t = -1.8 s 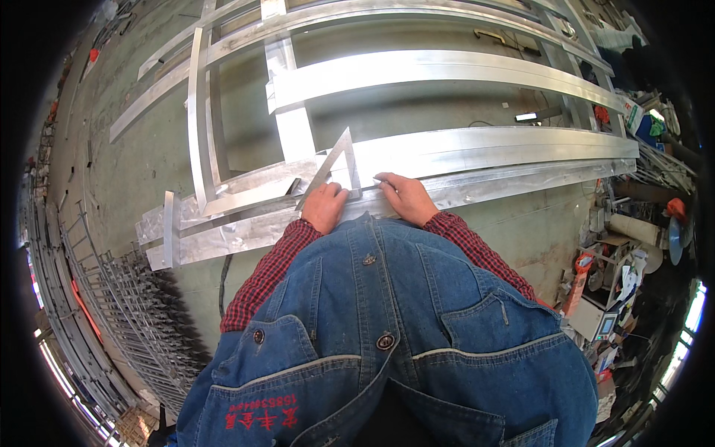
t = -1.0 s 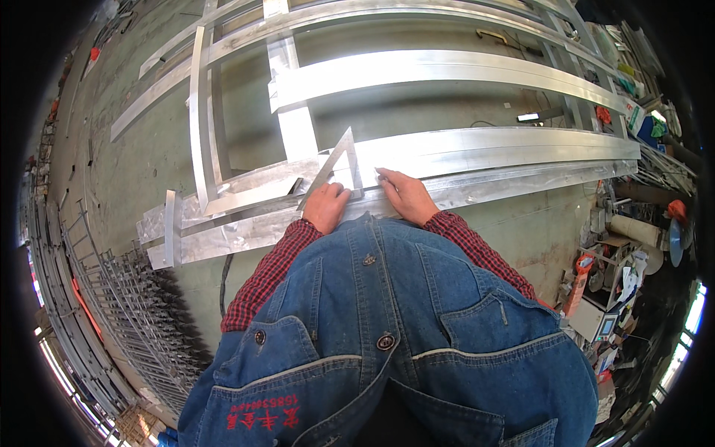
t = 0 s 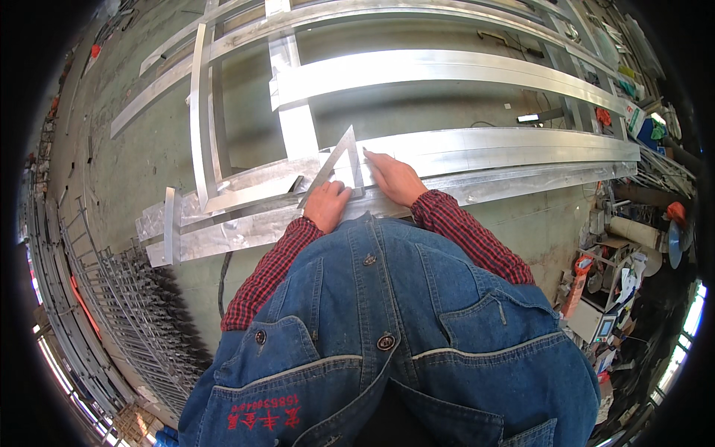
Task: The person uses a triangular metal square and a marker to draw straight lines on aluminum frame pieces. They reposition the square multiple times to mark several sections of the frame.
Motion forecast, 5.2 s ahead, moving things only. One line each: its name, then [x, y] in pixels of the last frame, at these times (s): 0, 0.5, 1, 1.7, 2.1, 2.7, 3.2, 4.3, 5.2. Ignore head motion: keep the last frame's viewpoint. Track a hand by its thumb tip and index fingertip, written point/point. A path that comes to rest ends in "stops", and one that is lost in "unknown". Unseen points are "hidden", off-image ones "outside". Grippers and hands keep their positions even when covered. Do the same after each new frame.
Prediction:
triangular metal square: [343, 168] [343, 167] [343, 167] [342, 169] [363, 172] [438, 185] [444, 198] [438, 203] [438, 203]
thin red marker: [366, 152] [360, 149] [374, 210] [384, 190] [390, 187] hidden hidden hidden hidden
short mitered aluminum piece: [254, 193] [254, 193] [254, 193] [254, 193] [254, 193] [252, 195] [253, 196] [326, 135] [243, 205]
left hand: [343, 201]/[348, 192] [343, 200]/[348, 194] [344, 201]/[349, 191] [349, 201]/[353, 190] [364, 208]/[372, 196] [277, 208]/[266, 184] [280, 199]/[277, 176] [315, 155]/[335, 109] [266, 189]/[255, 168]
right hand: [374, 168]/[367, 150] [369, 164]/[361, 147] [380, 211]/[376, 208] [381, 190]/[387, 193] [383, 189]/[385, 196] [451, 199]/[450, 204] [452, 215]/[451, 218] [447, 214]/[445, 222] [451, 224]/[444, 231]

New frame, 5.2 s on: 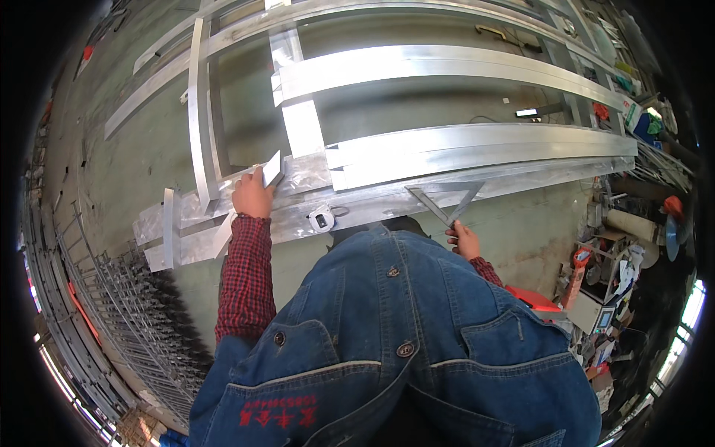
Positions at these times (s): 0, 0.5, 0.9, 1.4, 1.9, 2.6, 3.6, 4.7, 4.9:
short mitered aluminum piece: [246, 205] [254, 199] [250, 187] stops
long aluminum tube: [508, 153] [508, 153] [508, 153] [508, 153] [532, 154] [562, 150] [549, 159] [503, 92] [495, 90]
left hand: [270, 188]/[257, 166] [268, 191]/[259, 171] [261, 187]/[244, 168] [342, 170]/[326, 140] [336, 175]/[332, 146] [336, 163]/[312, 155] [313, 192]/[298, 187] [249, 130]/[238, 131] [262, 126]/[249, 124]
right hand: [457, 220]/[450, 226] [456, 220]/[450, 225] [456, 218]/[449, 223] [494, 203]/[490, 204] [482, 163]/[482, 163] [495, 165]/[491, 170] [511, 163]/[501, 170] [452, 93]/[449, 104] [450, 89]/[447, 99]

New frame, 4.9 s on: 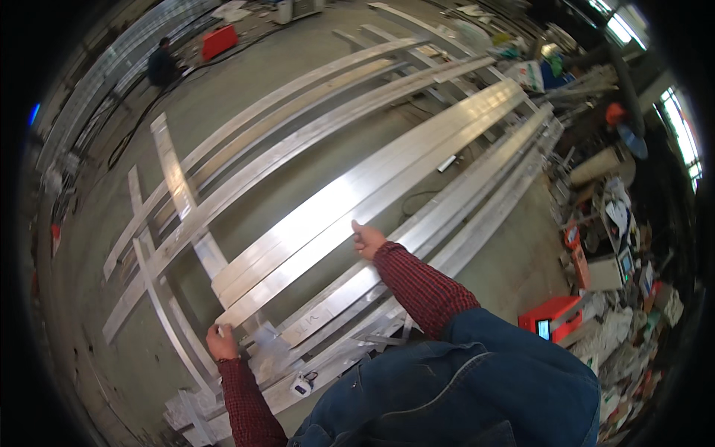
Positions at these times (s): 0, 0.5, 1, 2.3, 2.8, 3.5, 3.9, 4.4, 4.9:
triangular metal square: [389, 333] [389, 333] [389, 333] [389, 333] [389, 333] [389, 333] [389, 333] [394, 326] [483, 283]
long aluminum tube: [389, 194] [390, 196] [380, 203] [380, 203] [381, 201] [384, 199] [400, 174] stops
left hand: [226, 324]/[216, 324] [279, 319]/[260, 309] [286, 314]/[259, 307] [266, 303]/[255, 286] [273, 304]/[256, 285] [269, 304]/[253, 286] [316, 295]/[300, 277] [351, 308]/[337, 280] [463, 313]/[470, 296]
right hand: [352, 220]/[355, 229] [354, 224]/[358, 234] [361, 215]/[367, 225] [370, 210]/[375, 219] [372, 208]/[376, 217] [374, 219]/[376, 218] [427, 285]/[439, 289] [400, 338]/[404, 345] [472, 294]/[471, 299]

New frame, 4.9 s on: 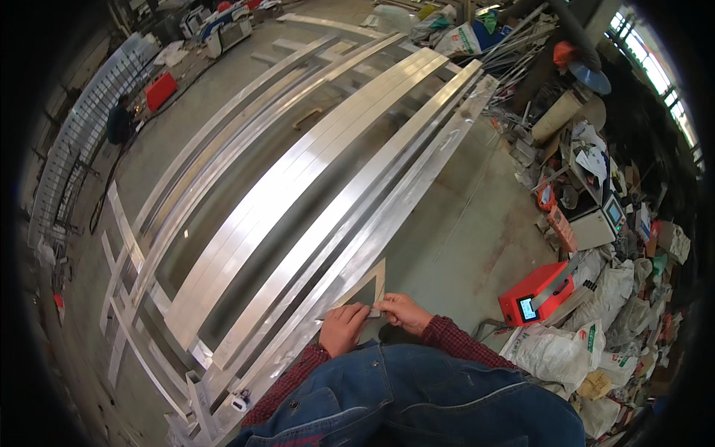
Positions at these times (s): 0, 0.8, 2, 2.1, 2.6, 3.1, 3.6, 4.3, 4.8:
triangular metal square: [362, 295] [488, 156] [439, 61] [449, 53] [450, 46] [436, 47] stops
long aluminum tube: [313, 175] [313, 175] [313, 175] [313, 175] [346, 183] [352, 195] [345, 203] [359, 192] [362, 189]
left hand: [366, 325]/[368, 308] [459, 175]/[462, 176] [421, 92]/[409, 93] [423, 99]/[403, 89] [403, 110]/[385, 88] [383, 110]/[374, 121] [366, 127]/[370, 133] [370, 117]/[372, 128] [373, 119]/[372, 130]
right hand: [376, 303]/[378, 308] [485, 193]/[482, 195] [441, 78]/[443, 83] [449, 71]/[450, 75] [450, 55]/[452, 59] [436, 56]/[437, 58] stops

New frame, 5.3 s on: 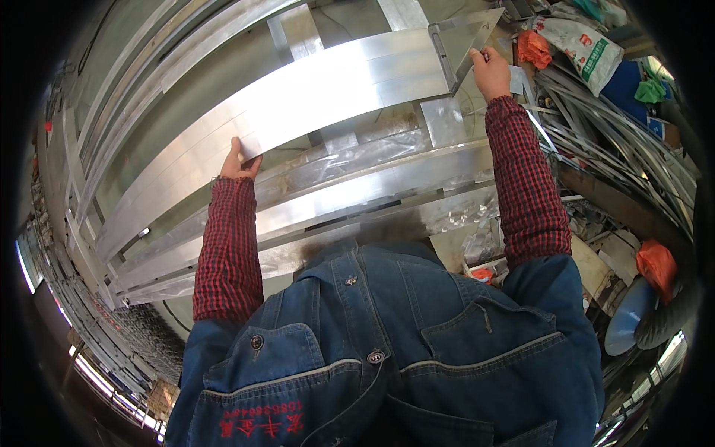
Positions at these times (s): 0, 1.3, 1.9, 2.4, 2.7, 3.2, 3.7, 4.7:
triangular metal square: [461, 45] [445, 179] [462, 194] [407, 173] [394, 156] [390, 168] [429, 192] [461, 217]
long aluminum tube: [263, 136] [213, 134] stops
thin aluminum strip: hidden hidden hidden [309, 309] [288, 348] [282, 336] [331, 286] [586, 216]
left hand: [234, 135]/[243, 142] [381, 215]/[388, 213] [353, 242]/[356, 236] [334, 322]/[331, 320] [343, 335]/[339, 334] [344, 346]/[336, 336] [383, 338]/[379, 316] [560, 264]/[558, 255]
right hand: [470, 50]/[477, 54] [466, 182]/[470, 190] [480, 196]/[481, 203] [421, 174]/[425, 178] [410, 156]/[413, 161] [400, 170]/[401, 174] [437, 196]/[437, 195] [566, 244]/[558, 243]

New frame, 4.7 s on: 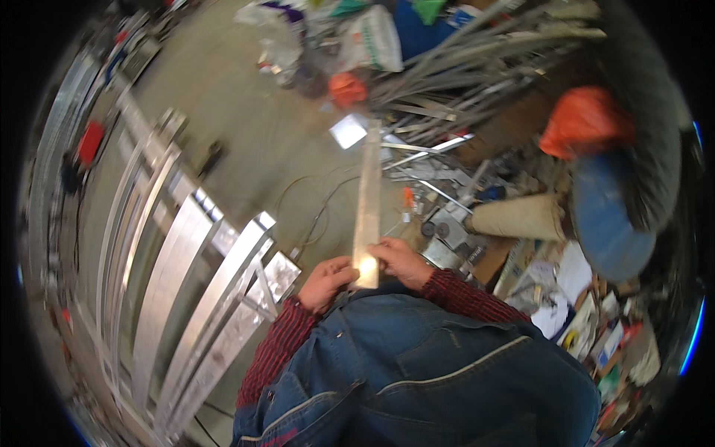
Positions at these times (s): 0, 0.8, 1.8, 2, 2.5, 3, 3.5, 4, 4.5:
triangular metal square: [256, 293] [256, 293] [282, 264] [283, 268] [308, 252] [300, 228] [222, 257] [206, 251] [215, 226]
thin aluminum strip: [369, 201] [232, 359] [241, 344] [239, 341] [242, 321] [246, 327] hidden hidden hidden
left hand: [357, 273]/[367, 263] [236, 356]/[238, 351] [238, 350]/[244, 348] [235, 346]/[241, 345] [243, 326]/[248, 324] [248, 327]/[257, 329] [216, 298]/[209, 287] [217, 285]/[208, 279] [216, 259]/[213, 254]
right hand: [368, 246]/[365, 251] [282, 314]/[284, 307] [288, 266]/[302, 255] [279, 271]/[295, 259] [318, 257]/[325, 247] [290, 242]/[300, 234] [212, 258]/[221, 263] [222, 246]/[227, 248] [237, 214]/[234, 221]

